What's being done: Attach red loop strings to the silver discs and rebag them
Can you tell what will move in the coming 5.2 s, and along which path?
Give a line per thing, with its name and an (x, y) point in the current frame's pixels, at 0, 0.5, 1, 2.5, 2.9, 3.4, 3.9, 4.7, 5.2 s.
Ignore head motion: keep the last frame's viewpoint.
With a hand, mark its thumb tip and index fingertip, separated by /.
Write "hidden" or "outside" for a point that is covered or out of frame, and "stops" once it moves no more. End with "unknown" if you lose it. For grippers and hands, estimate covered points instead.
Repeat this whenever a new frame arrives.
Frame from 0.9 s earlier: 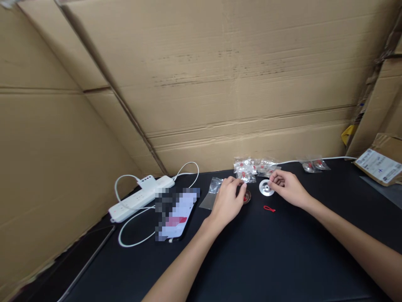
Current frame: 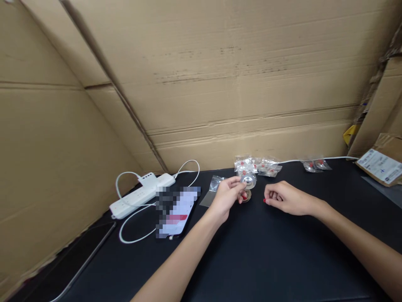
silver disc: (249, 180) (257, 188) (258, 188) (257, 186) (254, 188) (254, 189) (259, 188) (268, 177) (268, 179)
red loop string: (264, 200) (263, 188) (264, 188) (263, 188) (261, 190) (259, 188) (256, 189) (267, 179) (267, 181)
left hand: (250, 183)/(249, 184) (260, 191)/(262, 189) (262, 192)/(263, 191) (258, 186)/(260, 187) (257, 188)/(255, 187) (259, 185)/(256, 192) (257, 185)/(254, 191) (243, 189)/(246, 184) (248, 193)/(248, 194)
right hand: (266, 202)/(268, 205) (262, 188)/(256, 186) (265, 189)/(260, 191) (263, 188)/(257, 189) (261, 191)/(252, 189) (258, 198)/(255, 190) (258, 193)/(262, 188) (267, 178)/(266, 178) (267, 180)/(265, 179)

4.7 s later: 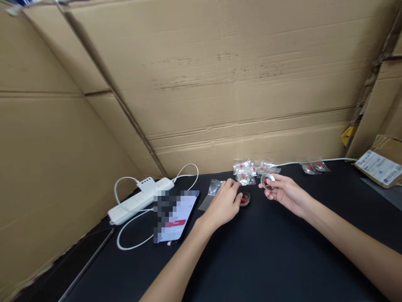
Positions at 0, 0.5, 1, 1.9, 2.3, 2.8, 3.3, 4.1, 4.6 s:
silver disc: (244, 199) (247, 200) (250, 196) (251, 189) (252, 189) (252, 190) (253, 192) (252, 188) (255, 188)
silver disc: (267, 180) (267, 182) (265, 182) (253, 187) (254, 187) (254, 190) (255, 191) (254, 185) (256, 186)
red loop string: (243, 200) (247, 199) (251, 197) hidden hidden hidden hidden hidden hidden
red loop string: (266, 182) (265, 184) (265, 180) (256, 181) (256, 178) (257, 189) (257, 192) (251, 190) (254, 187)
left hand: (242, 193)/(245, 187) (247, 197)/(247, 197) (256, 191)/(253, 194) (249, 187)/(253, 188) (249, 183)/(254, 182) (252, 184)/(254, 182) (254, 187)/(254, 181) (252, 184)/(252, 181) (256, 189)/(253, 181)
right hand: (265, 181)/(264, 181) (265, 183)/(264, 182) (262, 183)/(259, 182) (258, 196)/(248, 185) (258, 195)/(250, 181) (260, 188)/(259, 185) (259, 188)/(259, 194) (255, 191)/(261, 193) (256, 190)/(261, 193)

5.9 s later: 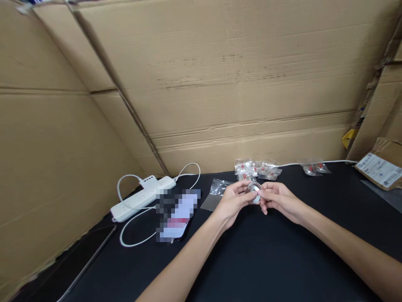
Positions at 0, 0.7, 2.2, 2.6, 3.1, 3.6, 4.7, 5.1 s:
silver disc: (254, 194) (254, 195) (257, 191) (256, 190) (251, 186) (262, 194) (253, 190) (257, 180)
silver disc: (255, 191) (254, 193) (257, 189) (256, 189) (252, 184) (262, 192) (254, 189) (258, 179)
red loop string: (259, 192) (259, 194) (258, 182) (260, 186) (253, 182) (262, 189) (255, 192) (263, 182)
left hand: (259, 194)/(257, 185) (262, 195)/(260, 186) (255, 183)/(262, 182) (260, 189)/(261, 182) (251, 181)/(252, 180) (259, 186)/(263, 192) (247, 178)/(254, 189) (234, 174)/(232, 176)
right hand: (258, 192)/(262, 196) (260, 193)/(263, 199) (262, 194)/(266, 197) (263, 189)/(259, 192) (264, 183)/(259, 186) (259, 197)/(256, 188) (262, 192)/(257, 190) (266, 183)/(264, 185)

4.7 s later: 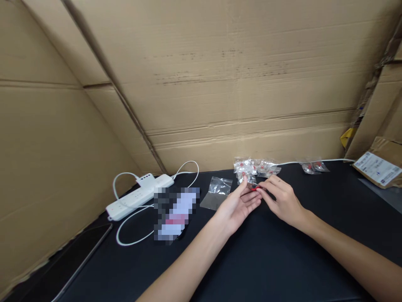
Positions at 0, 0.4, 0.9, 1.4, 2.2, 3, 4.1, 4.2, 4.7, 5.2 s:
silver disc: (252, 188) (257, 178) (262, 173) (257, 180) (259, 181) (256, 191) (253, 189) (256, 192) (263, 208) (263, 206)
silver disc: (253, 187) (258, 177) (262, 172) (258, 179) (260, 180) (257, 190) (254, 189) (257, 191) (263, 207) (264, 205)
red loop string: (254, 190) (263, 180) (265, 176) (261, 182) (263, 184) (260, 194) hidden hidden (265, 206) (265, 203)
clear zip bag: (216, 193) (222, 195) (227, 196) (253, 204) (258, 183) (261, 190) (259, 185) (261, 187) (265, 205) (264, 202)
left hand: (247, 176)/(254, 187) (233, 171)/(231, 173) (226, 192)/(218, 191) (250, 187)/(253, 189) (254, 182)/(255, 176) (265, 197)/(266, 192) (252, 182)/(255, 180) (256, 185)/(258, 182) (264, 195)/(265, 194) (256, 187)/(255, 186)
right hand: (262, 190)/(256, 188) (265, 181)/(264, 183) (268, 177)/(267, 180) (265, 182)/(263, 184) (265, 183)/(264, 187) (261, 191)/(262, 198) (263, 183)/(266, 185) (264, 181)/(269, 182) (264, 189)/(265, 189) (265, 184)/(261, 183)

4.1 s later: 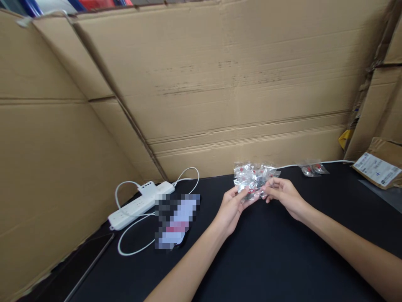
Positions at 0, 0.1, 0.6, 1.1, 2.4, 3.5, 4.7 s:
silver disc: (252, 195) (256, 197) (263, 213) (263, 211) (260, 210) (262, 220) (262, 221)
silver disc: (253, 194) (256, 196) (263, 212) (263, 210) (261, 209) (262, 219) (263, 220)
clear zip bag: (257, 190) (258, 193) (263, 211) (262, 207) (260, 206) (263, 216) (263, 216)
left hand: (251, 187)/(254, 185) (255, 190)/(257, 186) (263, 200)/(264, 199) (255, 192)/(254, 192) (256, 195)/(257, 198) (259, 205)/(259, 206) (254, 206)/(252, 209)
right hand: (262, 188)/(265, 190) (263, 185)/(268, 187) (263, 193)/(265, 193) (264, 188)/(260, 188) (261, 196)/(263, 197) (259, 205)/(261, 209) (263, 205)/(261, 209)

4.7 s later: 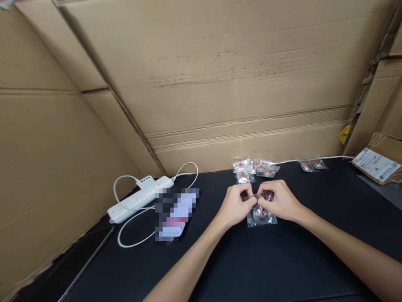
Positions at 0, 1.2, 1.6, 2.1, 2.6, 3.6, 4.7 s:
silver disc: (261, 215) (256, 210) (257, 205) (257, 197) (269, 171) hidden (318, 168)
silver disc: (261, 214) (256, 209) (258, 204) (258, 197) (270, 170) hidden (318, 167)
red loop string: (264, 212) (258, 206) (260, 203) (260, 195) hidden hidden (317, 164)
clear zip bag: (261, 211) (256, 206) (257, 201) (258, 195) (269, 167) (318, 161) (318, 163)
left hand: (253, 200)/(251, 203) (244, 195)/(242, 198) (247, 195)/(249, 194) (253, 187)/(253, 189) (251, 185)/(251, 183) (251, 187)/(250, 190) (252, 191)/(252, 194)
right hand: (262, 199)/(260, 203) (266, 192)/(263, 196) (268, 189)/(266, 192) (259, 195)/(258, 192) (275, 169)/(275, 171) (321, 163)/(329, 160) (272, 179)/(267, 180)

